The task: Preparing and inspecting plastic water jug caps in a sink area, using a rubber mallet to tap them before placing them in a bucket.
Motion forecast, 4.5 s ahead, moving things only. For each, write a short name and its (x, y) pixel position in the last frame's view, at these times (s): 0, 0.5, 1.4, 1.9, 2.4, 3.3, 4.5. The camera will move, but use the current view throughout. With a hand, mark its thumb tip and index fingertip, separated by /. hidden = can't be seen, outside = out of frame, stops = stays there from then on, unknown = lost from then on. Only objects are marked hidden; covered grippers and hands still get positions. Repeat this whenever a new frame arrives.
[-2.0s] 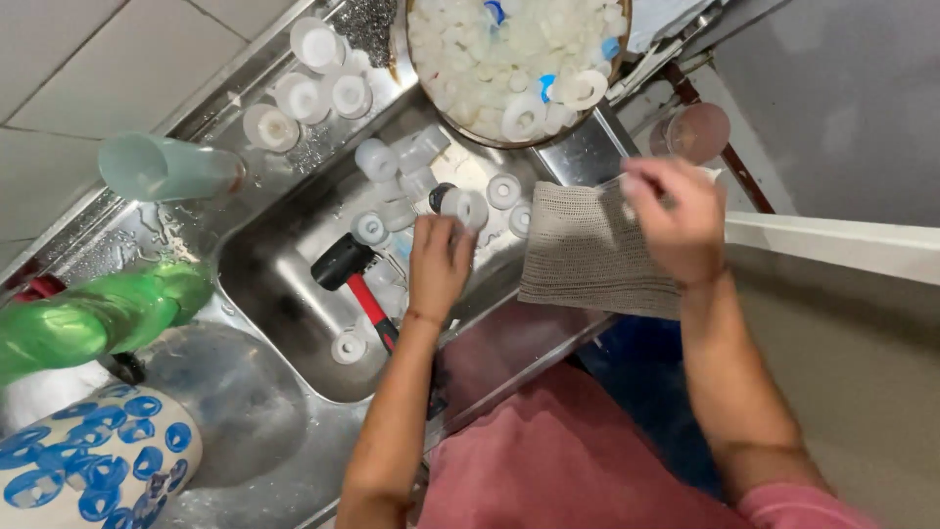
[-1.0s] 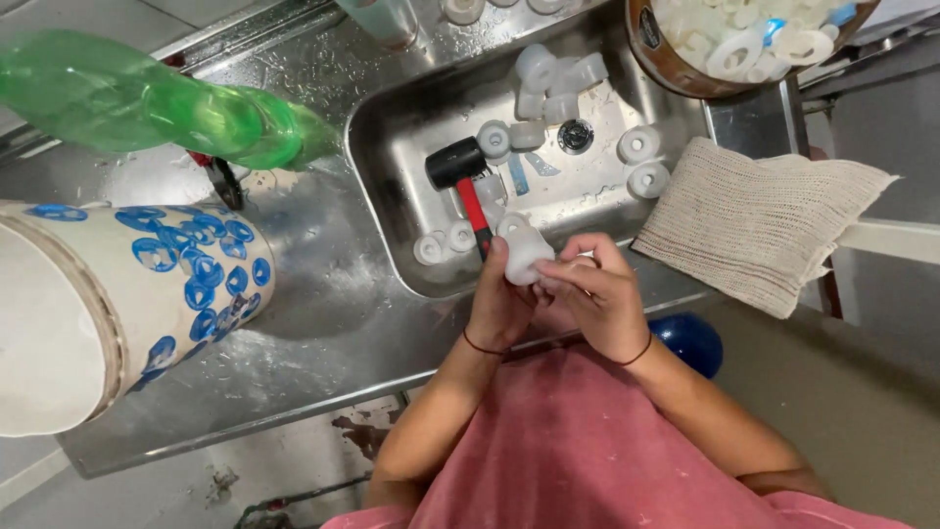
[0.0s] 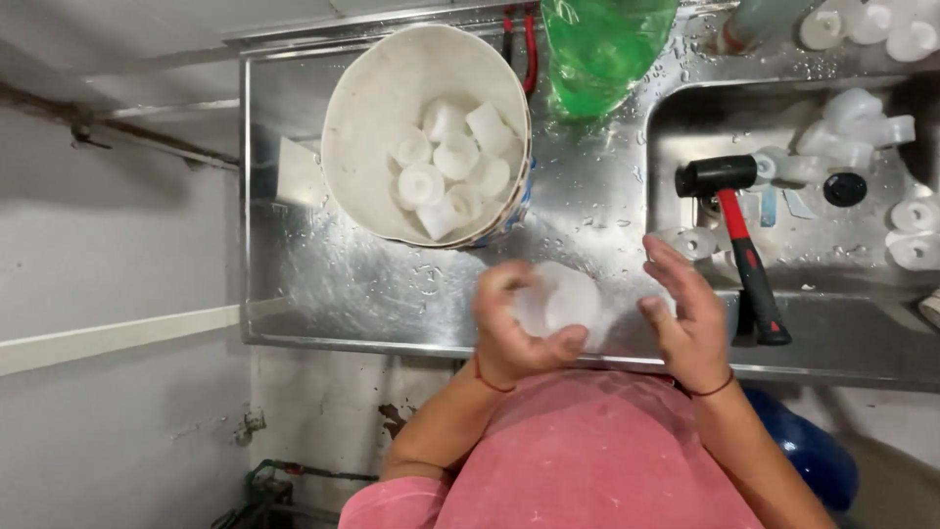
white plastic jug cap: (801, 169) (801, 169) (789, 188) (842, 180) (846, 236) (670, 301) (463, 238)
small blue plastic plug: outside outside outside outside outside hidden (463, 237)
left hand: (587, 321)/(530, 269) (482, 297)/(455, 250) (788, 206)/(776, 199) (830, 204)/(827, 197) (878, 251)/(846, 224) (666, 277)/(666, 310) (503, 256)/(418, 234)
right hand: (641, 299)/(647, 255) (757, 341)/(748, 326) outside outside outside (679, 305)/(678, 271) (709, 338)/(699, 324)

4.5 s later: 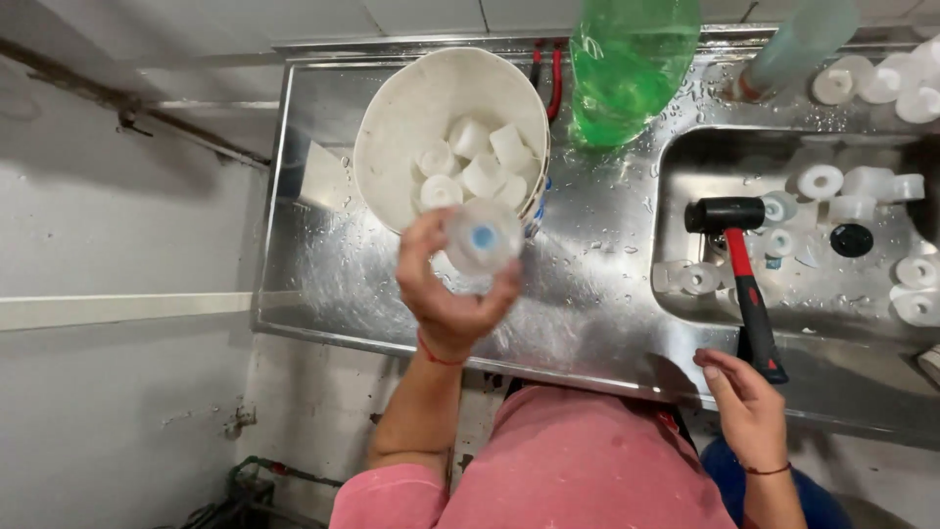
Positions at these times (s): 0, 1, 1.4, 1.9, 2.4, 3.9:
white plastic jug cap: (820, 182) (811, 178) (824, 258) (810, 285) (725, 307) hidden
small white plastic plug: hidden hidden outside outside (748, 324) hidden
left hand: (517, 258)/(442, 228) (806, 200)/(819, 169) (843, 278)/(815, 226) (804, 267)/(814, 292) (715, 293)/(716, 318) (866, 268)/(871, 247)
right hand: (710, 369)/(701, 356) outside outside outside (747, 324)/(761, 320) (869, 447)/(866, 432)

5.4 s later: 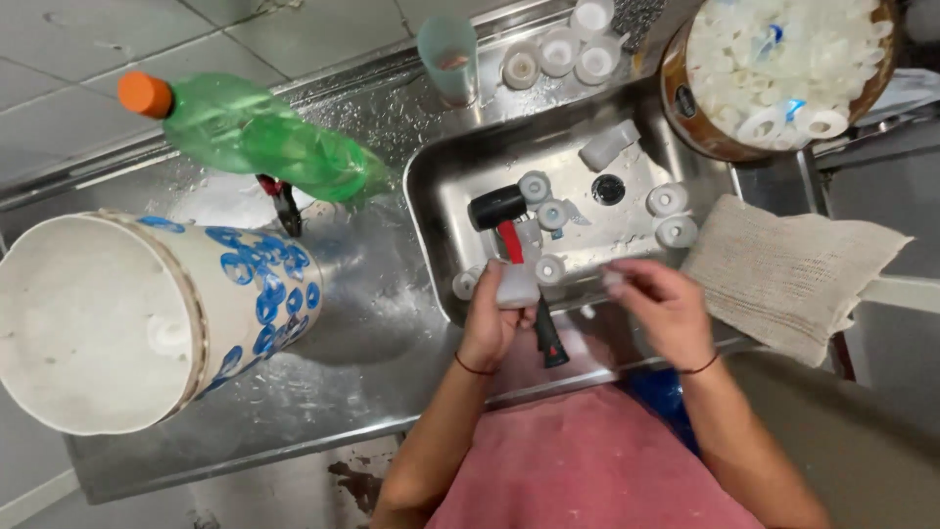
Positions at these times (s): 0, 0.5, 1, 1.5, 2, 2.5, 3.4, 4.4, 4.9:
white plastic jug cap: (515, 287) (447, 349) (397, 381) (156, 396) hidden hidden hidden hidden hidden
white plastic jug cap: (667, 200) (667, 200) (667, 200) (667, 200) (667, 200) (662, 199) (552, 296) (378, 398) (129, 271)
left hand: (494, 263)/(521, 270) (441, 318)/(464, 348) (395, 353)/(412, 382) (185, 405)/(134, 398) (531, 273)/(527, 254) (647, 217)/(644, 211) (536, 284)/(559, 293) (340, 430)/(340, 417) outside
right hand: (615, 284)/(615, 265) (438, 369)/(439, 325) (383, 396)/(374, 361) (455, 370)/(446, 349) (632, 358)/(624, 346) (808, 247)/(807, 233) (589, 318)/(584, 301) (368, 421)/(358, 390) (517, 381)/(512, 365)

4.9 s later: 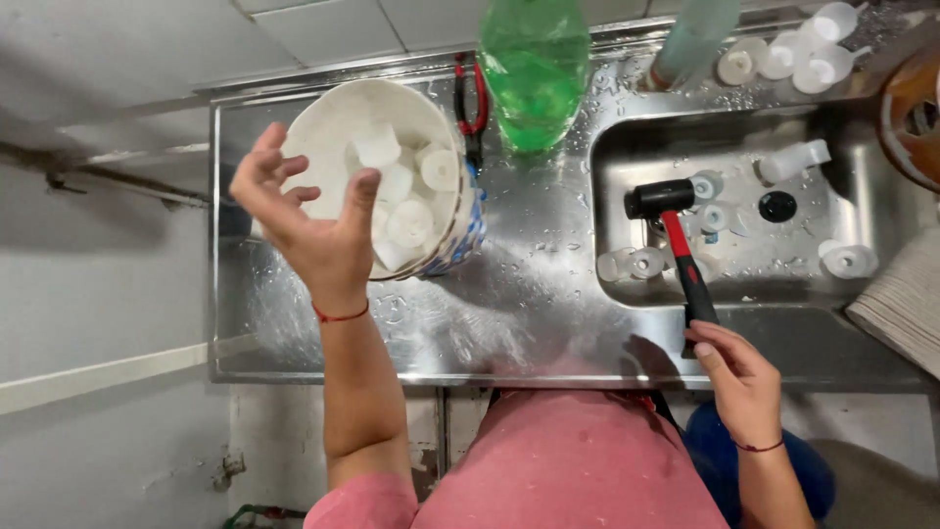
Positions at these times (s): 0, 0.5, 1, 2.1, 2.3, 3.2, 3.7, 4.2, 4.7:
white plastic jug cap: (848, 260) (848, 260) hidden (716, 281) (660, 296) (555, 333) (556, 329) (568, 335) (532, 317)
left hand: (376, 174)/(284, 148) (656, 166)/(572, 124) (833, 289)/(836, 233) (793, 267)/(765, 250) (669, 259)/(693, 275) (539, 313)/(549, 338) (549, 306)/(555, 325) (562, 307)/(572, 326) (543, 318)/(507, 301)
right hand: (702, 346)/(694, 331) (824, 314)/(822, 298) (831, 257)/(844, 245) unknown

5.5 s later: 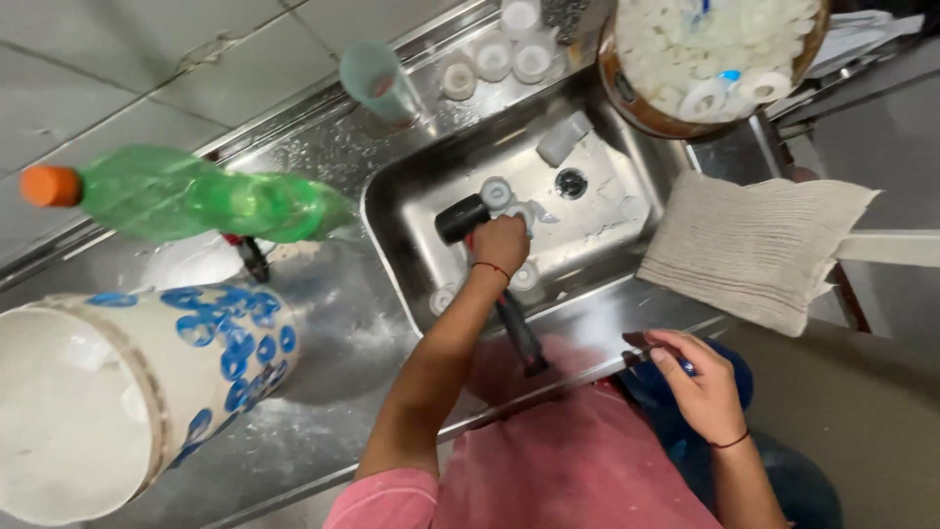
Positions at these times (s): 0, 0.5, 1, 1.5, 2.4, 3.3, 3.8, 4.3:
white plastic jug cap: (519, 216) (530, 233) (540, 285) (487, 324) (312, 441) hidden hidden hidden
white plastic jug cap: (555, 145) (555, 145) (555, 145) (555, 145) (555, 145) (555, 145) (562, 137) (573, 232)
small white plastic plug: hidden hidden (791, 37) (516, 333) hidden hidden hidden hidden
left hand: (522, 236)/(517, 235) (526, 256)/(527, 256) (539, 285)/(522, 304) (492, 327)/(494, 315) (334, 434)/(345, 447) (398, 317)/(400, 309) (575, 163)/(550, 120) (594, 246)/(572, 235)
right hand: (654, 350)/(648, 337) (796, 62)/(790, 55) (778, 50)/(782, 24) (522, 345)/(521, 318) (324, 457)/(305, 437) (557, 391)/(547, 380) (714, 321)/(706, 307) (771, 38)/(779, 10)

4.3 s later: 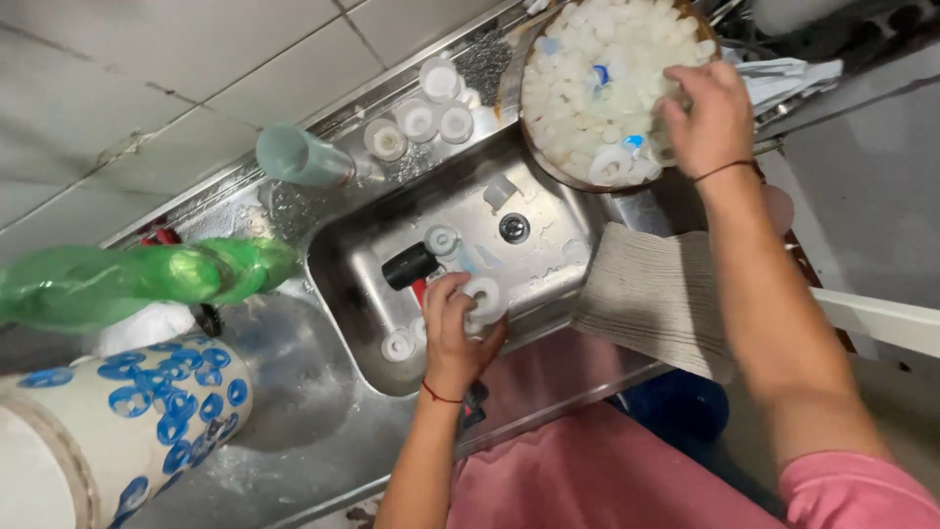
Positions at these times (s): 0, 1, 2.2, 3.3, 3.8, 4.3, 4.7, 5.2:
white plastic jug cap: (480, 300) (350, 427) hidden hidden hidden hidden hidden hidden
white plastic jug cap: (499, 191) (499, 191) (499, 191) (464, 314) (415, 364) (401, 395) (318, 464) outside
small white plastic plug: hidden hidden hidden (667, 147) (667, 204) (374, 446) hidden hidden
left hand: (501, 313)/(474, 306) (350, 405)/(373, 403) outside (489, 320)/(452, 296) (393, 371)/(410, 349) (405, 375)/(416, 376) (312, 454)/(329, 472) outside
right hand: (670, 103)/(673, 79) (346, 458)/(353, 438) (407, 462)/(403, 448) (671, 149)/(668, 138) (656, 204)/(656, 189) (377, 446)/(375, 433) (284, 505)/(270, 473) (282, 498)/(277, 492)

